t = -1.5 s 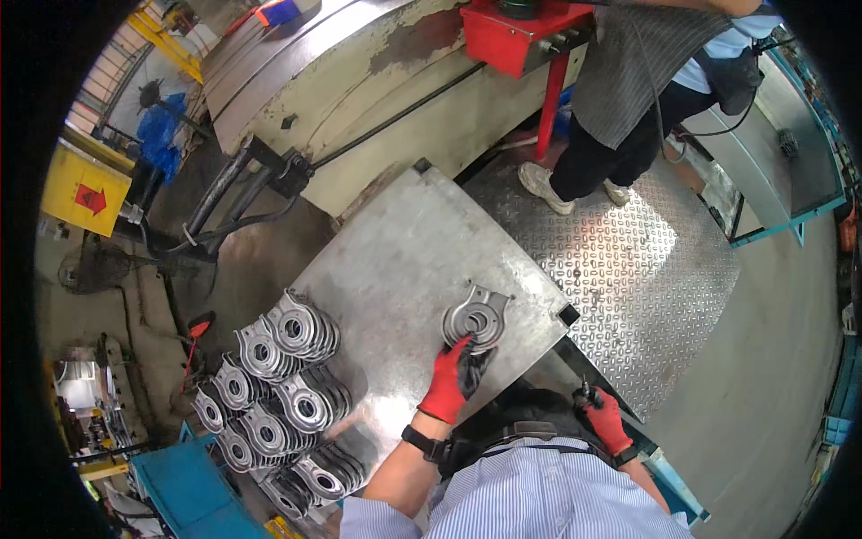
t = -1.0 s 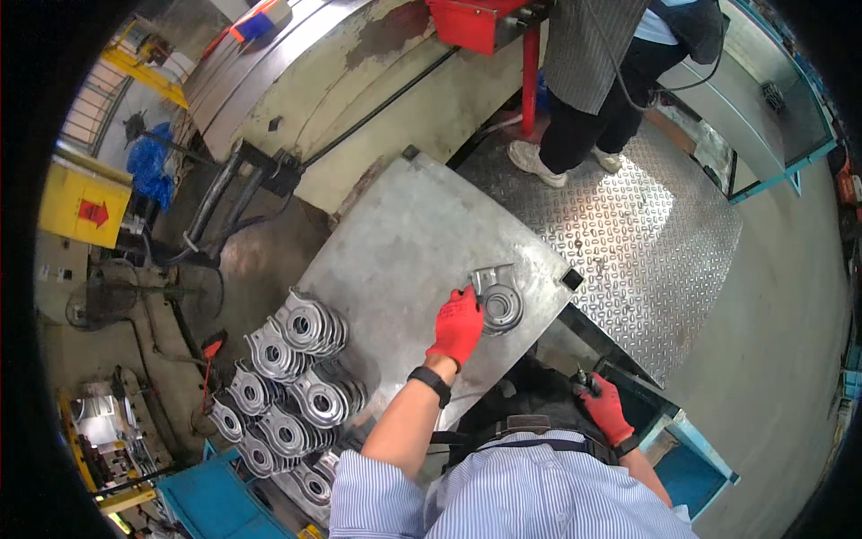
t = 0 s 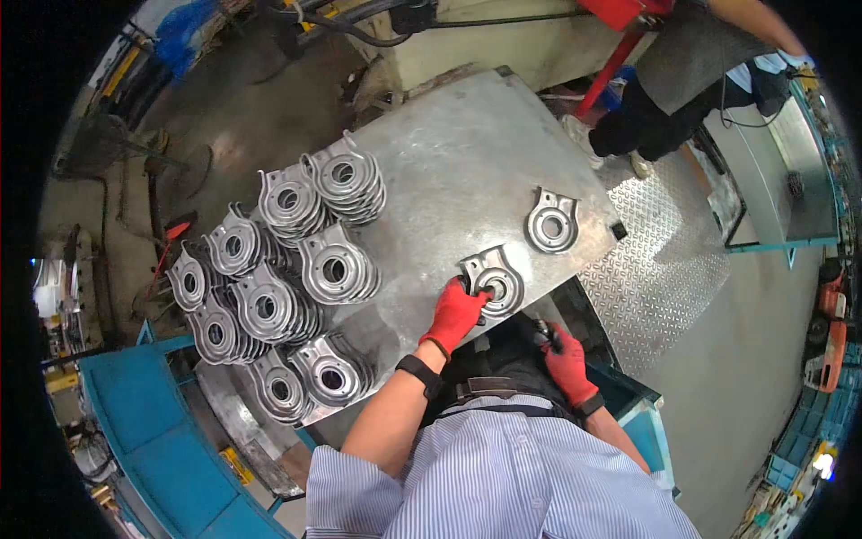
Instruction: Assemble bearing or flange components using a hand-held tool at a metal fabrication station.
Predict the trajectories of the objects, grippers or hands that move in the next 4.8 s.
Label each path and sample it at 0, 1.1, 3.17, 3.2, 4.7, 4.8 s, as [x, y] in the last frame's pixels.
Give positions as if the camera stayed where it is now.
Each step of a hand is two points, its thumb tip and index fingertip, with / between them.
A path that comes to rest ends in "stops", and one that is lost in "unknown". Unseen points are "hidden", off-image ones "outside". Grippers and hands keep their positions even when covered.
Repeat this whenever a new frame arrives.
small hand-held deburring tool: [545, 333] [526, 330] [534, 321] [539, 320] [544, 331] [547, 332]
stamped metal flange bracket: [494, 287] [495, 285] [484, 283] [486, 283] [329, 258] [329, 258]
left hand: [493, 292]/[482, 287] [490, 293]/[475, 292] [478, 296]/[466, 289] [476, 295]/[463, 288] [320, 277]/[288, 263] [307, 280]/[275, 265]
right hand: [548, 345]/[553, 324] [526, 346]/[534, 325] [530, 334]/[540, 320] [533, 332]/[543, 317] [543, 341]/[549, 325] [543, 341]/[551, 325]

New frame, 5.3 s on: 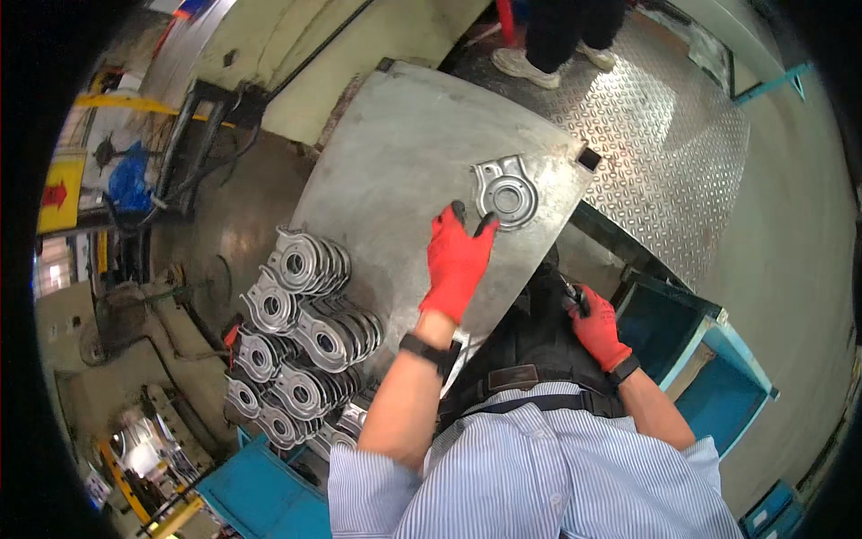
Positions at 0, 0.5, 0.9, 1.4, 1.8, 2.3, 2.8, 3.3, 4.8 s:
small hand-held deburring tool: [574, 294] [564, 293] [541, 296] [544, 294] [543, 294] [538, 291] [538, 292] [538, 295] [578, 276]
stamped metal flange bracket: [506, 197] [499, 235] [494, 260] [495, 259] [494, 259] [489, 259] [491, 258] [491, 263] [256, 366]
left hand: [498, 227]/[461, 209] [503, 240]/[488, 245] [493, 271]/[479, 272] [500, 269]/[486, 275] [498, 268]/[483, 276] [495, 267]/[482, 277] [494, 266]/[481, 276] [488, 277]/[492, 273] [261, 367]/[255, 372]
right hand: [575, 308]/[581, 287] [567, 310]/[571, 286] [546, 309]/[548, 287] [544, 307]/[549, 285] [543, 306]/[548, 285] [543, 307]/[545, 287] [543, 305]/[547, 285] [543, 308]/[548, 290] [580, 288]/[584, 267]

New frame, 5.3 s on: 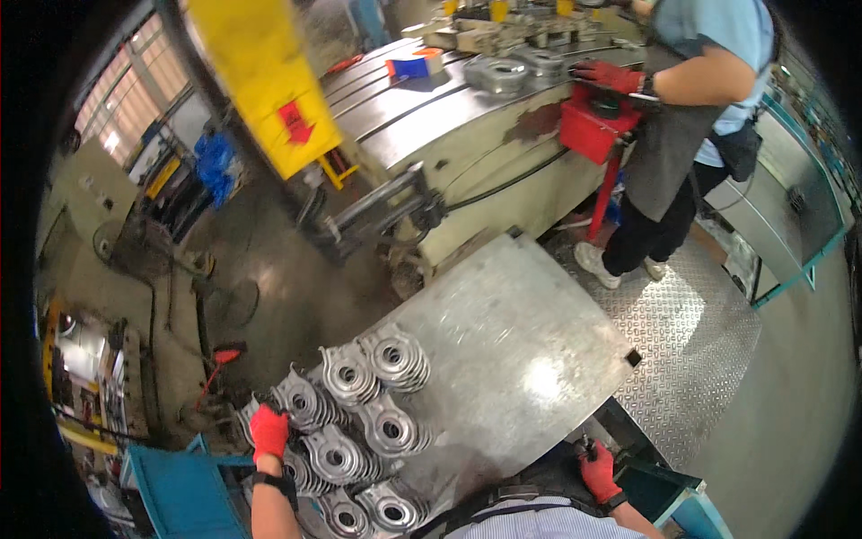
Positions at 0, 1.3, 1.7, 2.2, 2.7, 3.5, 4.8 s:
small hand-held deburring tool: [587, 447] [657, 454] [651, 451] [642, 430] [641, 444] [631, 462] [560, 459]
stamped metal flange bracket: [498, 70] [500, 70] [487, 89] [552, 313] [543, 381] [545, 406] [526, 430]
stamped metal flange bracket: [498, 81] [507, 75] [497, 93] [561, 315] [545, 386] [553, 385] [553, 385]
left hand: [292, 415]/[274, 411] [531, 107]/[516, 63] [519, 112]/[512, 75] [547, 295]/[549, 291] [549, 395]/[545, 392] [535, 411]/[526, 407] [525, 438]/[512, 436]
right hand: [587, 454]/[595, 443] [653, 458]/[656, 458] [646, 455]/[650, 454] [639, 434]/[642, 431] [637, 445]/[638, 440] [627, 464]/[635, 450] [564, 468]/[568, 453]

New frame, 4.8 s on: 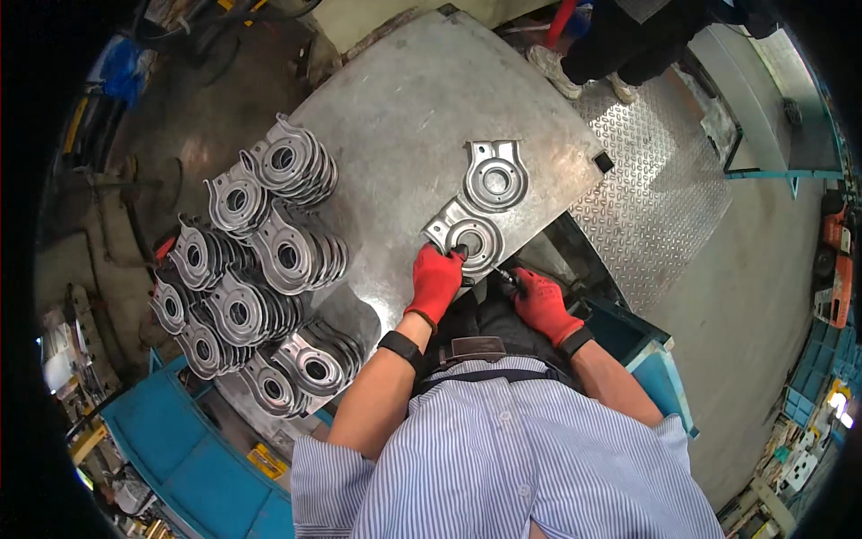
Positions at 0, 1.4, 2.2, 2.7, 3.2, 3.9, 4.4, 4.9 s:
small hand-held deburring tool: [512, 280] [509, 279] [516, 278] [515, 280] [537, 273] [534, 282] [547, 294] [540, 281]
stamped metal flange bracket: [467, 243] [462, 239] [468, 238] [468, 241] [266, 307] [230, 312] stops
stamped metal flange bracket: [496, 179] [496, 179] [496, 179] [496, 179] [496, 179] [496, 179] [497, 177] [492, 219]
left hand: [466, 252]/[450, 250] [460, 253]/[446, 253] [465, 253]/[441, 248] [464, 252]/[448, 248] [250, 321]/[243, 318] [226, 315]/[198, 311] [499, 190]/[465, 168] [494, 227]/[482, 223]
right hand: [518, 293]/[521, 273] [512, 294]/[517, 276] [520, 292]/[524, 271] [518, 289]/[524, 270] [535, 282]/[539, 261] [533, 290]/[543, 271] [544, 306]/[552, 284] [543, 294]/[546, 274]

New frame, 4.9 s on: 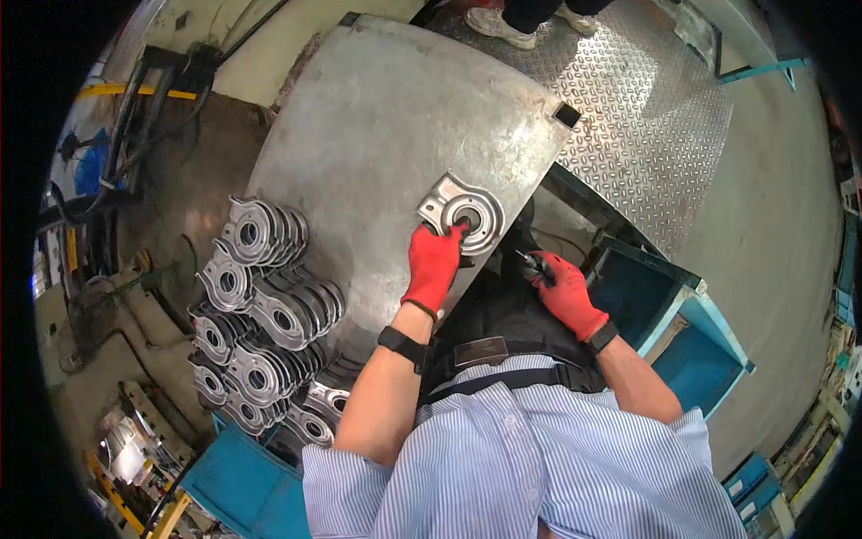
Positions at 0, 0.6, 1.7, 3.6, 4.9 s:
small hand-held deburring tool: [535, 265] [527, 262] [521, 262] [563, 257] [636, 234]
stamped metal flange bracket: [465, 218] [475, 230] [473, 231] [204, 349] [204, 349]
left hand: [468, 228]/[457, 225] [472, 240]/[456, 238] [473, 242]/[457, 242] [213, 351]/[195, 352] unknown
right hand: [541, 278]/[538, 256] [531, 279]/[529, 255] [532, 281]/[533, 258] [563, 266]/[569, 255] [634, 241]/[635, 242]

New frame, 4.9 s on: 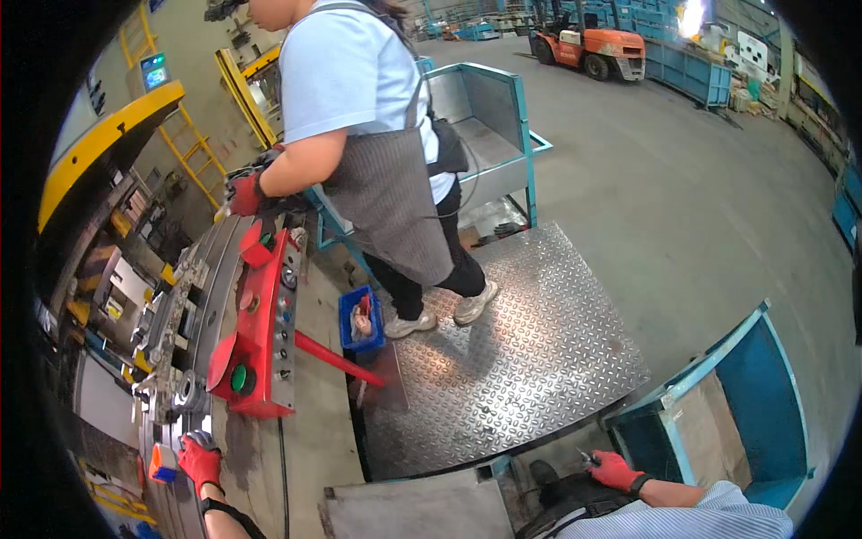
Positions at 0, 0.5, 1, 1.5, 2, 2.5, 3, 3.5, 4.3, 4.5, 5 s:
small hand-held deburring tool: [590, 459] [578, 461] [572, 487] [562, 518] outside outside outside [551, 533] [551, 532] [555, 525] [536, 533]
stamped metal flange bracket: [198, 443] outside outside outside outside outside outside outside outside outside outside
stamped metal flange bracket: [202, 447] outside outside [476, 534] [476, 534] [476, 534] [476, 534] [476, 534] [476, 534] [476, 534] outside
left hand: [222, 452]/[185, 432] outside outside outside outside outside outside outside outside outside outside
right hand: [591, 467]/[595, 461] [581, 466]/[580, 460] [577, 490]/[574, 481] [568, 521]/[558, 516] outside outside outside [558, 533]/[544, 528] [560, 534]/[549, 524] [562, 529]/[552, 520] [548, 536]/[537, 526]

